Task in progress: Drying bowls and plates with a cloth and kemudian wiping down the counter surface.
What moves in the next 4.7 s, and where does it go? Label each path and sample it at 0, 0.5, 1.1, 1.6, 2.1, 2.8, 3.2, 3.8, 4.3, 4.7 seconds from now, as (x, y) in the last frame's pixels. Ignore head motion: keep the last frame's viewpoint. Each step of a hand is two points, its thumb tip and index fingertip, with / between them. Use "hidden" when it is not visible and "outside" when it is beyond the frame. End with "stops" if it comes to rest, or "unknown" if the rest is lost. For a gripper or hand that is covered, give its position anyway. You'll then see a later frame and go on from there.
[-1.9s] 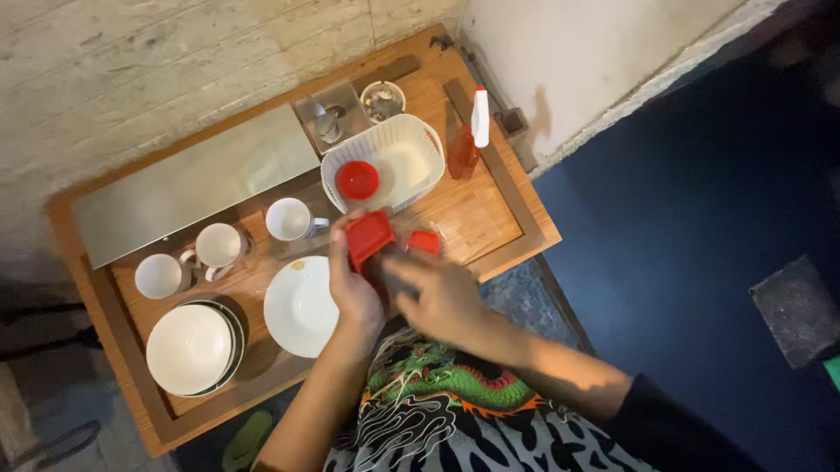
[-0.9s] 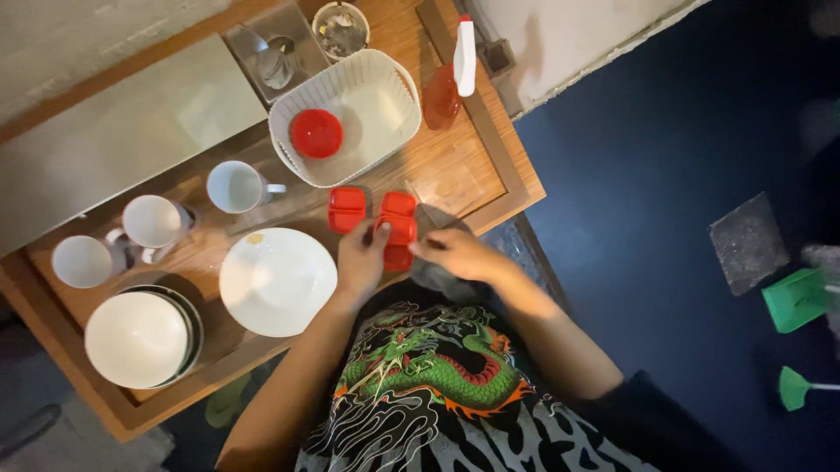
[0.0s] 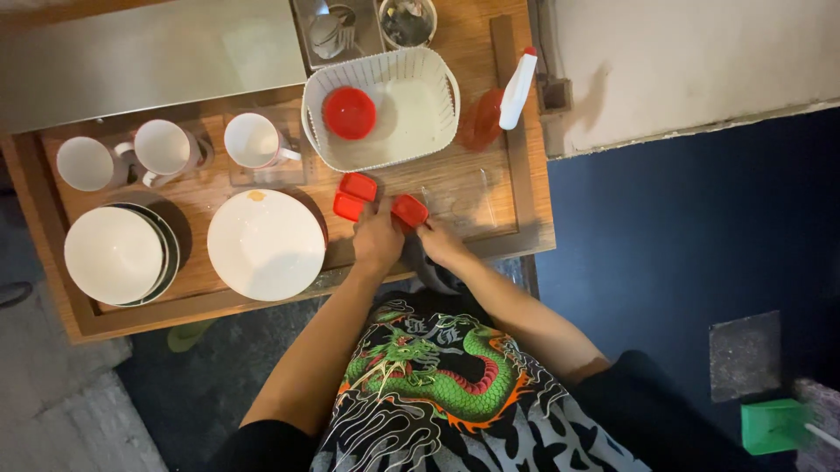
red divided sauce dish: (407, 211) (385, 196) (395, 193) (369, 203) (381, 191) stops
gray cloth: (429, 267) (417, 260) (417, 261) (387, 253) (369, 246) (360, 258) (360, 258) (360, 258) (407, 215) (414, 220)
white rooster-pattern bowl: (114, 256) (114, 256) (114, 256) (114, 256) (114, 256) (133, 256) (120, 262) (227, 281) (283, 275) (313, 281)
left hand: (394, 220)/(392, 198) (382, 219)/(363, 184) (394, 222)/(368, 187) (320, 247)/(318, 233) (154, 270)/(152, 258) (113, 276)/(103, 276) (87, 269)/(93, 271) (215, 251)/(286, 226) (252, 269)/(313, 231) (252, 270)/(305, 223)
right hand: (418, 224)/(417, 223) (398, 209)/(396, 205) (410, 207)/(407, 208) (374, 224)/(381, 216) (373, 250)/(389, 222) (193, 235)/(218, 233) (169, 245)/(182, 243) (351, 238)/(353, 239) (365, 265)/(370, 218) (418, 238)/(415, 200)

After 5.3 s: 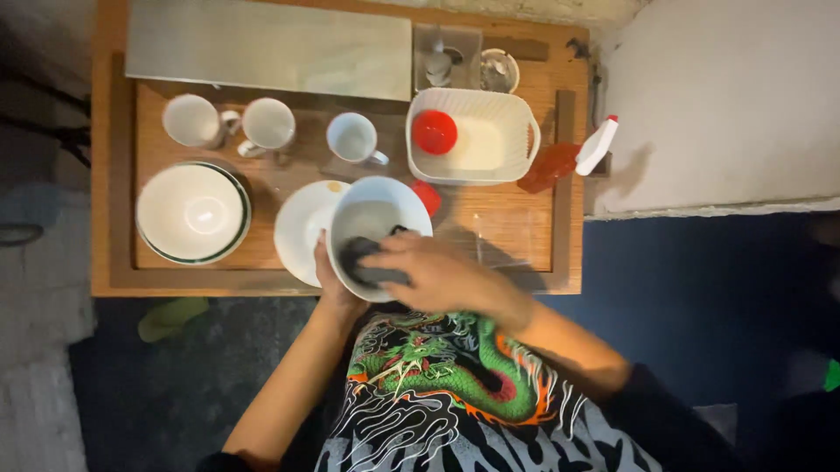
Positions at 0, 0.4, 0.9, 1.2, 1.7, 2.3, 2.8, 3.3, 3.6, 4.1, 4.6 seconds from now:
gray cloth: (370, 261) (319, 252) (296, 166) (300, 219) (264, 223) (312, 256) (423, 180) (453, 189) (437, 197) (375, 224) (264, 213)
white rooster-pattern bowl: (379, 239) (279, 219) (254, 199) (245, 190) (226, 178) (257, 183) (345, 180) (392, 209) (382, 220) (325, 250) (270, 294)
left hand: (317, 233)/(368, 210) (254, 233)/(278, 176) (206, 173)/(285, 167) (220, 195)/(287, 157) (216, 181)/(270, 149) (247, 196)/(288, 152) (283, 164)/(335, 150) (325, 216)/(356, 201) (336, 239)/(349, 222) (300, 227)/(299, 223) (327, 227)/(333, 205)
right hand: (385, 286)/(357, 255) (303, 254)/(294, 235) (307, 203)/(276, 178) (296, 241)/(289, 195) (237, 234)/(237, 204) (289, 258)/(287, 232) (410, 193)/(426, 168) (430, 223)/(445, 181) (420, 226)/(424, 184) (362, 267)/(377, 201) (264, 242)/(256, 211)

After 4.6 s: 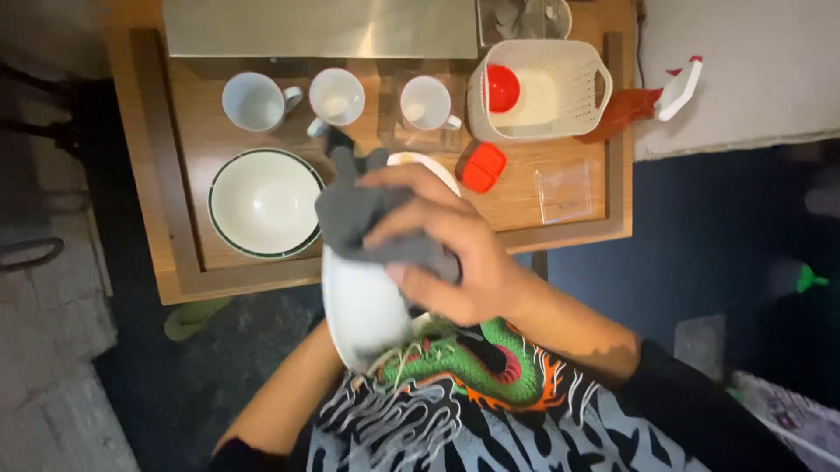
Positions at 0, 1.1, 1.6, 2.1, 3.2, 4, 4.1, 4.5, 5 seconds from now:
gray cloth: (374, 220) (370, 166) (358, 184) (380, 269) (449, 241) (370, 232) (354, 225) (356, 216) (427, 272)
white rooster-pattern bowl: (366, 299) (362, 253) (319, 217) (326, 220) (401, 213) (407, 191) stops
white rooster-pattern bowl: (265, 202) (265, 202) (265, 202) (265, 202) (265, 202) (262, 200) (263, 198) (271, 192) (328, 242)
left hand: (401, 211)/(401, 184) (417, 232)/(410, 172) (381, 225)/(382, 174) (364, 190)/(355, 171) (361, 204)/(352, 190) (218, 207)/(201, 203) (216, 204)/(202, 197) (218, 193)/(207, 192) (253, 182)/(331, 176)
right hand: (396, 261)/(379, 224) (356, 197)/(361, 153) (365, 207)/(366, 167) (390, 304)/(392, 295) (434, 209)/(435, 201) (323, 211)/(339, 207) (308, 196)/(328, 195) (318, 188)/(333, 182) (397, 241)/(410, 243)

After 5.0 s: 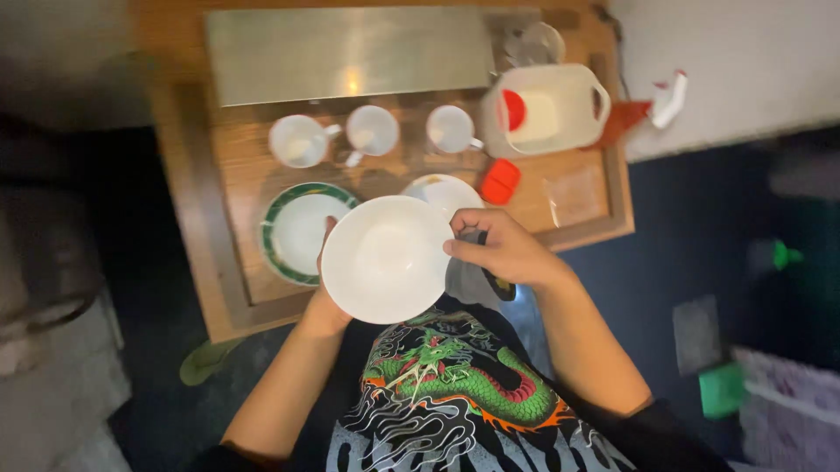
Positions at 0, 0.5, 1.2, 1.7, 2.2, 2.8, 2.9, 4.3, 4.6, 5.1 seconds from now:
gray cloth: (476, 277) (504, 252) (601, 272) (611, 299) (580, 297) (490, 256) (471, 198) (462, 234) (531, 215) (610, 267)
white rooster-pattern bowl: (387, 260) (466, 239) (583, 243) (578, 274) (548, 261) (465, 227) (466, 245) (443, 188) (482, 191) (553, 224)
left hand: (320, 213)/(384, 203) (418, 221)/(454, 203) (598, 267)/(579, 212) (566, 262)/(585, 252) (555, 286)/(531, 234) (420, 219)/(463, 203) (425, 220)/(449, 195) (417, 181)/(430, 153) (494, 213)/(467, 146) (497, 172)/(521, 171)
right hand: (448, 252)/(457, 254) (468, 273)/(468, 231) (621, 265)/(595, 248) (612, 319)/(602, 307) (566, 284)/(549, 263) (494, 282)/(471, 264) (478, 232)/(457, 210) (453, 232)/(438, 211) (554, 187)/(520, 168) (625, 236)/(582, 206)

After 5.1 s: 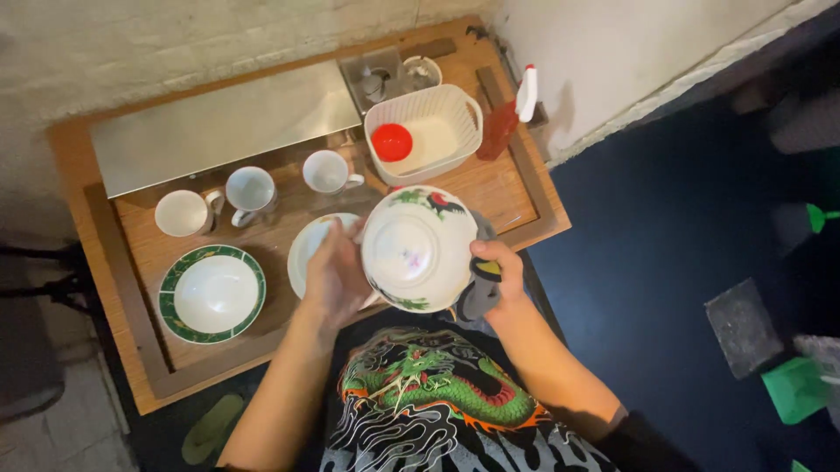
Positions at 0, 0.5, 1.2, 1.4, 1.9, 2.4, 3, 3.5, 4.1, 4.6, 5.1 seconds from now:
gray cloth: (480, 279) (513, 223) (460, 321) (456, 291) (350, 228) (282, 254) (326, 248) (402, 164) (419, 231) (439, 168) (390, 174)
white rooster-pattern bowl: (419, 249) (466, 247) (428, 289) (384, 278) (308, 251) (265, 243) (297, 216) (379, 227) (363, 233) (407, 222) (358, 258)
left hand: (327, 216)/(365, 206) (450, 250)/(446, 241) (384, 309)/(396, 277) (330, 309)/(347, 265) (252, 268)/(273, 244) (206, 256)/(228, 239) (245, 225)/(269, 221) (352, 238)/(363, 245) (336, 284)/(329, 257) (379, 250)/(379, 228) (382, 281)/(366, 267)
right hand: (478, 245)/(442, 224) (510, 246)/(495, 221) (477, 357)/(475, 349) (467, 313)/(468, 301) (355, 248)/(333, 224) (290, 281)/(254, 250) (332, 274)/(300, 241) (390, 179)/(376, 157) (407, 209)/(380, 204) (424, 176)/(407, 167) (352, 229)/(332, 212)

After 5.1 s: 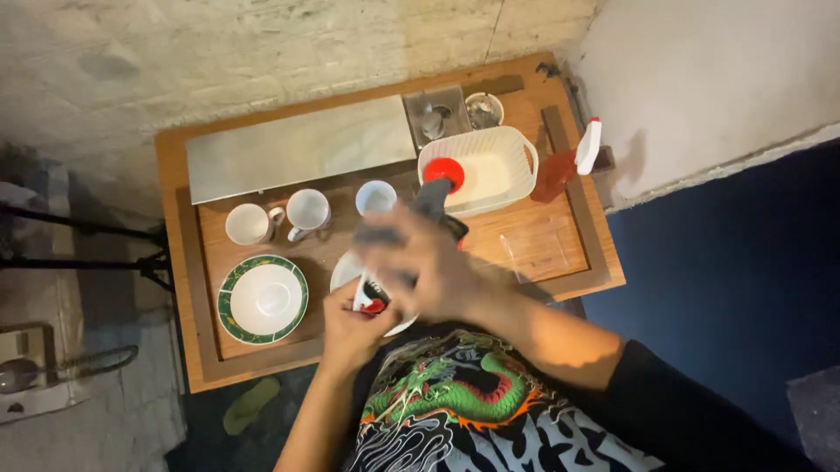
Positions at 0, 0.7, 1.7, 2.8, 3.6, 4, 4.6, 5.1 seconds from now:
gray cloth: (417, 223) (449, 209) (474, 243) (385, 217) (425, 216) (417, 205) (480, 211) (514, 213)
white rooster-pattern bowl: (385, 286) (422, 275) (449, 305) (355, 272) (370, 249) (385, 263) (440, 259) (478, 268)
left hand: (403, 312)/(391, 296) (399, 302)/(410, 281) (446, 347)/(431, 312) (356, 335)/(360, 307) (359, 293)/(365, 268) (393, 292)/(392, 277) (443, 296)/(440, 277) (484, 294)/(478, 281)
right hand: (373, 270)/(358, 251) (426, 226)/(418, 213) (449, 238)/(432, 241) (373, 199)/(362, 197) (418, 200)/(408, 192) (390, 231)/(385, 219) (463, 197)/(454, 196) (494, 230)/(478, 215)

